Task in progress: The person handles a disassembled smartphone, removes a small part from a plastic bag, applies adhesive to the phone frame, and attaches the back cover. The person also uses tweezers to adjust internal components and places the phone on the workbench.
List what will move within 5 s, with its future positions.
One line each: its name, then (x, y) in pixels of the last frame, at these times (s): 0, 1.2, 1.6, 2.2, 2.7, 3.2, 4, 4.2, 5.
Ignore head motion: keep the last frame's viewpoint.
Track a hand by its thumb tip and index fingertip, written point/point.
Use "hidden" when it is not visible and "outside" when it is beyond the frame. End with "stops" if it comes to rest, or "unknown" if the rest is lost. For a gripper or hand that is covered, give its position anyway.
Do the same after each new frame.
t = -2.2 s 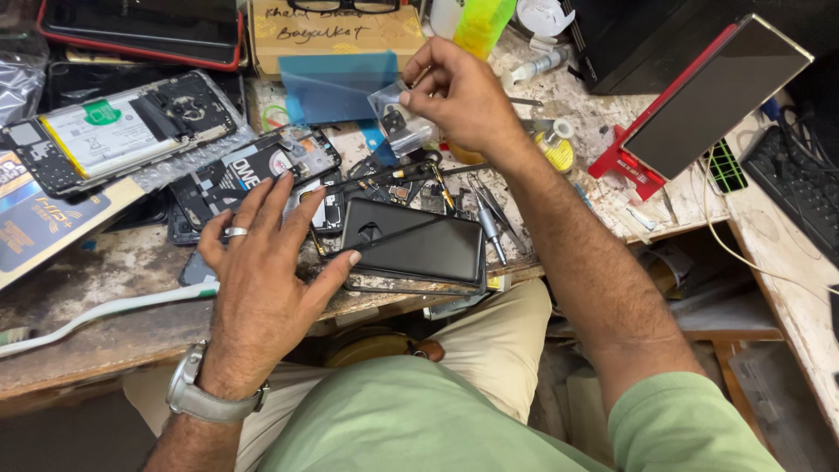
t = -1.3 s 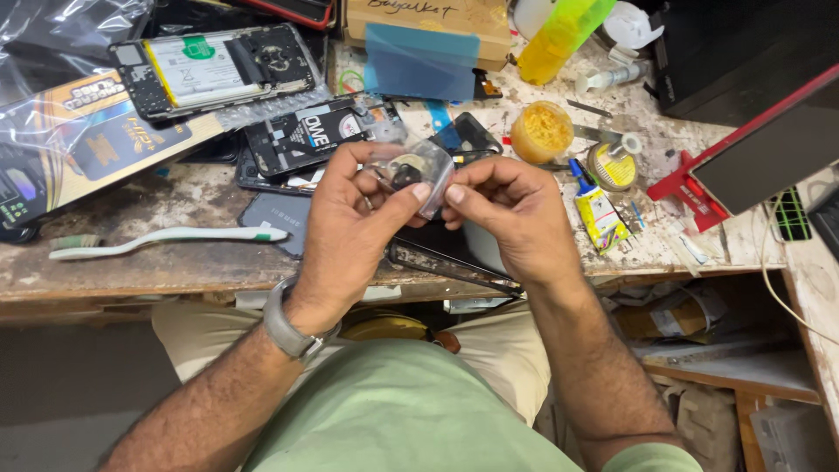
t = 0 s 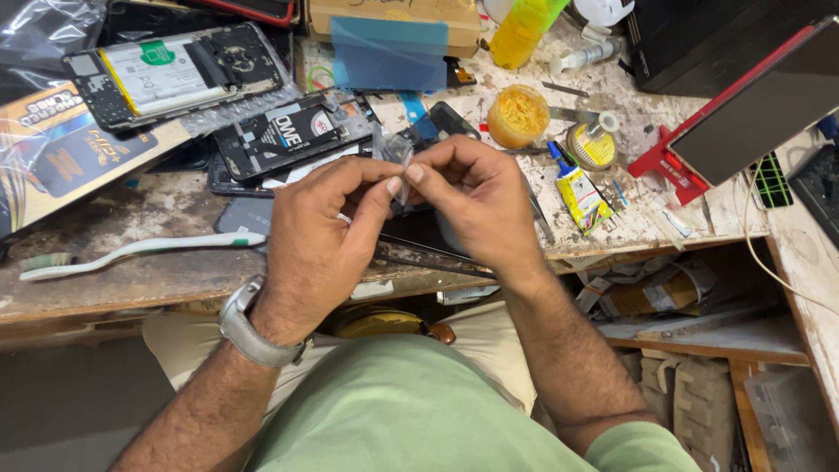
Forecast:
small clear plastic bag: (396, 164) (402, 165) (400, 172) (424, 168) (434, 163) (430, 165) (417, 158) (420, 156) (423, 164)
left hand: (394, 183)/(399, 174) (401, 184)/(381, 188) (394, 176)/(378, 180) (412, 167)/(410, 154) (402, 177)/(409, 142) (403, 179)/(394, 155) (390, 174)/(363, 156) (386, 172)/(363, 150) (393, 174)/(389, 159)
right hand: (408, 169)/(406, 169) (411, 186)/(420, 183) (418, 188)/(426, 186) (440, 178)/(428, 159) (462, 173)/(450, 161) (452, 178)/(447, 163) (452, 174)/(457, 170) (473, 161)/(480, 152) (459, 186)/(464, 175)

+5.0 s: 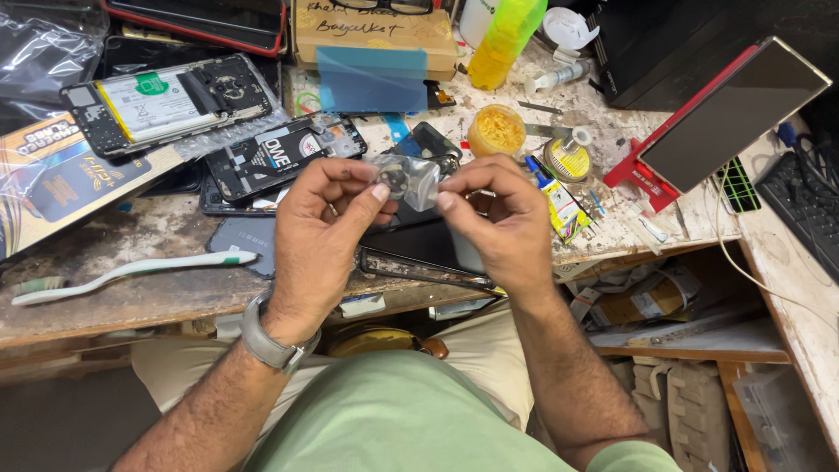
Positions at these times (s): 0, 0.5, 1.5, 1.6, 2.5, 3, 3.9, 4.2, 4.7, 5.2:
small clear plastic bag: (408, 180) (412, 180) (407, 181) (409, 179) (393, 140) (417, 141) hidden hidden (418, 144) (418, 144)
small black phone part: (393, 180) (401, 179) (405, 184) (404, 184) (451, 160) (428, 120) (413, 123) (411, 125) (430, 124) (401, 124)
left hand: (380, 190)/(375, 176) (384, 188)/(378, 173) (381, 183)/(389, 179) (380, 181)/(386, 178) (363, 138)/(349, 125) (405, 122)/(401, 104) (409, 128)/(400, 121) (386, 124)/(392, 122) (371, 125)/(379, 116) (368, 141)/(370, 129)
right hand: (443, 200)/(447, 189) (433, 191)/(444, 180) (434, 183)/(445, 172) (436, 187)/(440, 177) (468, 163)/(468, 155) (437, 123)/(441, 118) (421, 126)/(425, 118) (423, 139)/(430, 131) (438, 120)/(440, 119) (406, 112)/(407, 107)

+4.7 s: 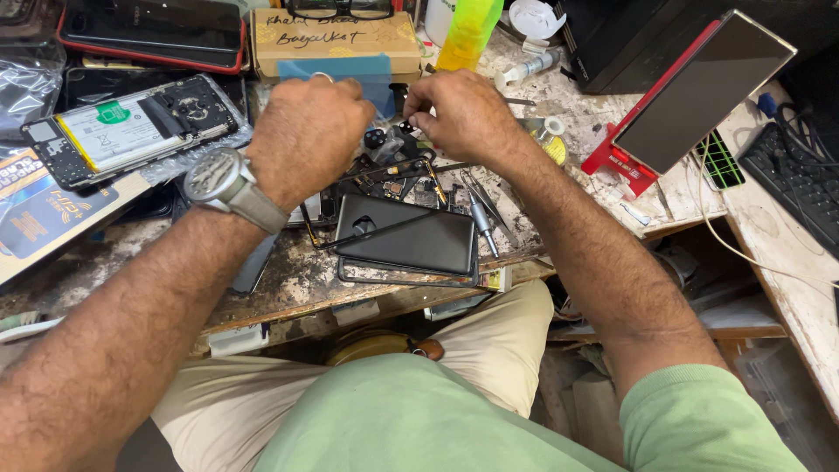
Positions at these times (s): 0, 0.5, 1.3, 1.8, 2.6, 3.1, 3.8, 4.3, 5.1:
small black phone part: (406, 125) (375, 128) hidden hidden hidden hidden hidden hidden hidden
left hand: (345, 131)/(353, 121) (340, 148)/(342, 135) (360, 127)/(354, 127) (349, 126)/(340, 120) (335, 236)/(338, 221) (344, 256)/(339, 236) (377, 242)/(365, 219) (316, 254)/(296, 225) (354, 277)/(324, 251)
right hand: (413, 120)/(415, 119) (379, 115)/(380, 110) (400, 97)/(398, 93) (433, 109)/(424, 99) (561, 177)/(569, 167) (621, 193)/(632, 187) (599, 231)/(607, 218) (593, 245)/(598, 234) (603, 241)/(617, 231)

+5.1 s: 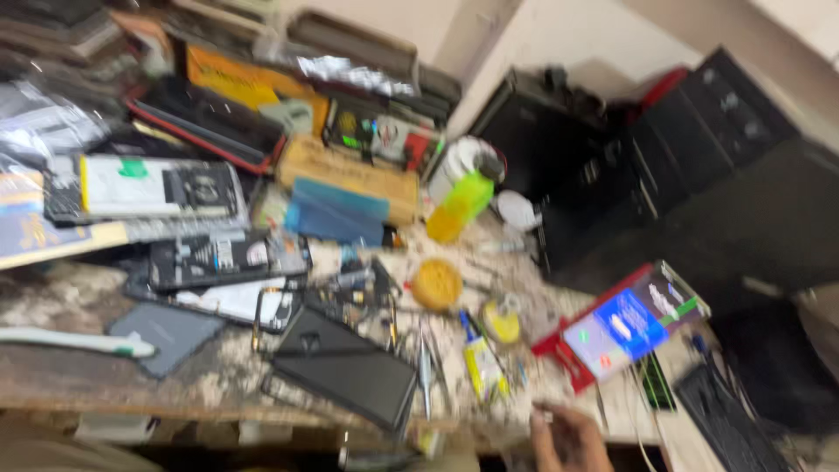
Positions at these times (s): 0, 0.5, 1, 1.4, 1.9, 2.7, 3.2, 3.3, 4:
yellow glue tube with blue cap: (482, 363) (482, 363) (482, 363) (482, 363) (477, 359) (493, 406) (462, 372) stops
left hand: (274, 389)/(256, 352) (260, 350)/(234, 308) (231, 351)/(183, 308) (233, 408)/(182, 360) (244, 389)/(220, 357) (189, 411)/(159, 380) (127, 420)/(94, 375) (140, 425)/(108, 384) (211, 404)/(187, 379)
right hand: (544, 427)/(559, 420) (513, 429)/(521, 418) (535, 400)/(553, 393) (528, 362)/(580, 342) (458, 371)/(486, 341) (476, 425)/(505, 401) (435, 395)/(462, 375) (477, 399)/(492, 386) (493, 340)/(500, 294)

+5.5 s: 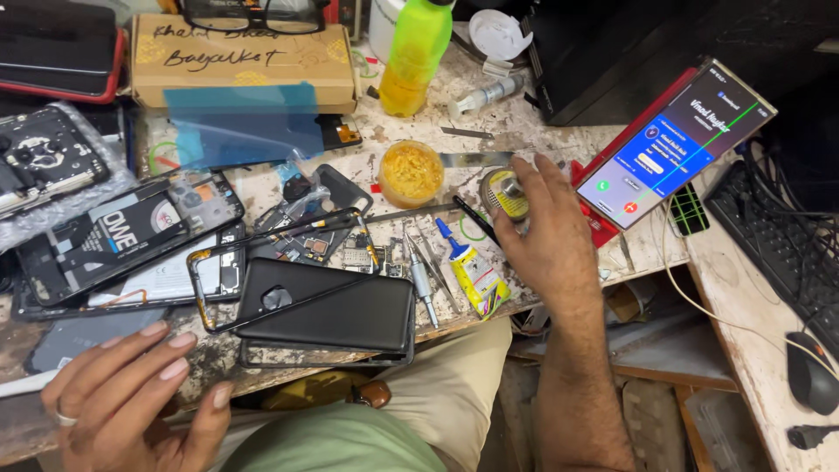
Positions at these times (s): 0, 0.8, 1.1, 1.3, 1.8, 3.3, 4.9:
round jar of orange flux: (412, 173) (455, 125) (423, 143) (410, 156) stops
left hand: (226, 380)/(178, 367) (237, 374)/(191, 370) (234, 373)/(190, 369) (232, 371)/(189, 367) (245, 361)/(204, 352) (269, 352)/(237, 335) unknown
right hand: (498, 213)/(521, 159) (437, 155)/(454, 47) (407, 175)/(420, 77) (394, 179)/(403, 92) (415, 227)/(433, 212) (430, 230)/(440, 223) (607, 225)/(597, 187)

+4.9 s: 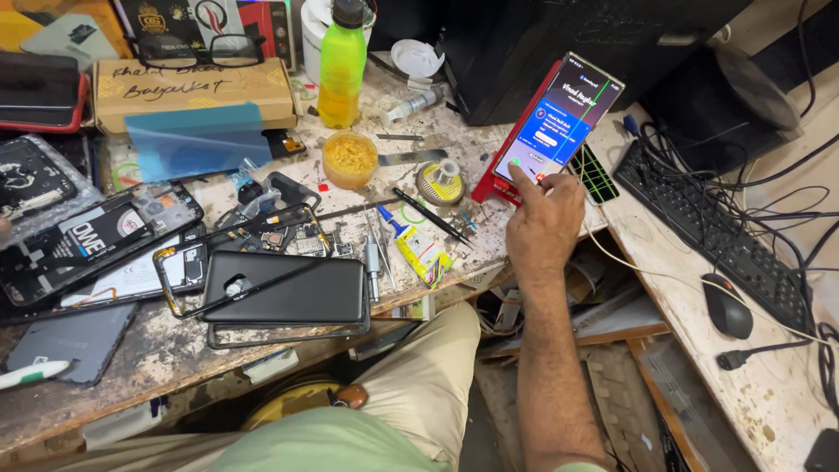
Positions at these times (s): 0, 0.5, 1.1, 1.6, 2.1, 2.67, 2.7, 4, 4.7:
thin black phone frame: (244, 260) (244, 260) (244, 260) (244, 260) (244, 260) (244, 260) (244, 260) (273, 242) (292, 258)
right hand: (535, 202)/(519, 169) (547, 196)/(529, 164) (544, 221)/(554, 200) (499, 211)/(516, 198) (491, 212)/(504, 205) (488, 205)/(504, 202) (488, 206)/(504, 202) (420, 269)/(428, 264) (384, 253)/(380, 240)

